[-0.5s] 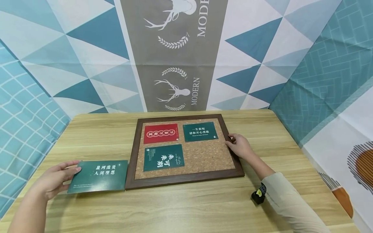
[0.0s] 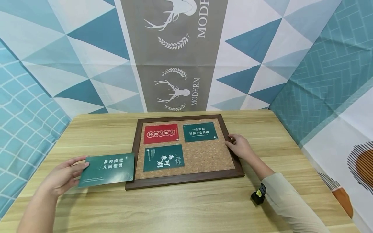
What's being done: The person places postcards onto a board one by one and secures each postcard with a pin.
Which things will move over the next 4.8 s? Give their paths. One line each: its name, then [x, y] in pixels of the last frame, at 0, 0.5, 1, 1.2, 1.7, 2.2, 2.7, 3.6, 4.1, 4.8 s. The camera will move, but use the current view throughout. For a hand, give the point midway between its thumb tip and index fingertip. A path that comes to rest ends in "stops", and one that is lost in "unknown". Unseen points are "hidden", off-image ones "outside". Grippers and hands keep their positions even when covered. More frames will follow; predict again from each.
green postcard reading 星河滚烫 人间理想: hidden [120, 164] [130, 159] [134, 156] [141, 155] [150, 154] [157, 153] [173, 150] [182, 150] [193, 151]

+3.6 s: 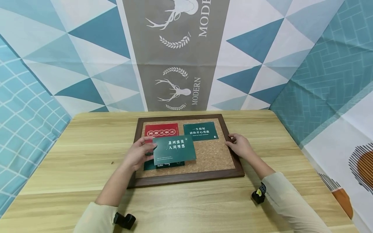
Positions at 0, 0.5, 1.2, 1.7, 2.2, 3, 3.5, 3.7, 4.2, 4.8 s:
green postcard reading 星河滚烫 人间理想: [174, 150] [182, 150] [193, 151] [199, 153] [203, 153] stops
left hand: [152, 142] [160, 142] [171, 143] [178, 144] [183, 146] [184, 150] [184, 149] [184, 149] [183, 150] [168, 148]

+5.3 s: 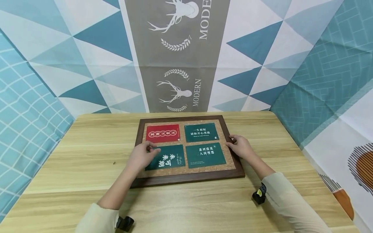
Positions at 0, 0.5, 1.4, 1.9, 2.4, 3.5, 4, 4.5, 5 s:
small metal pin: [114, 164] [114, 164] [114, 164] [114, 163] [115, 161] [118, 150] [121, 148] [124, 147] [127, 149]
left hand: [153, 149] [130, 151] [104, 160] [107, 162] [109, 163] [112, 151] [115, 149] [118, 148] [122, 149]

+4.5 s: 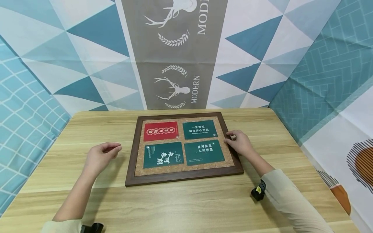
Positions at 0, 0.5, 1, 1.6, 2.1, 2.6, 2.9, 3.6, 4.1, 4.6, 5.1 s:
small metal pin: [121, 146] [125, 147] [129, 146] [133, 146] [138, 144] [144, 143] [147, 143] [157, 142] [166, 142] [172, 143] [178, 143]
left hand: [115, 146] [119, 147] [123, 147] [127, 146] [133, 145] [138, 145] [142, 145] [152, 144] [161, 144] [167, 144] [174, 145]
right hand: [223, 138] [221, 137] [218, 138] [214, 140] [210, 143] [205, 146] [202, 148] [200, 154] stops

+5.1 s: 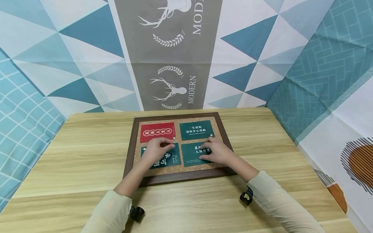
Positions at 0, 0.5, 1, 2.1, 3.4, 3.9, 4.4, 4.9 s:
small metal pin: [174, 144] [180, 145] [184, 146] stops
left hand: [170, 146] [177, 147] stops

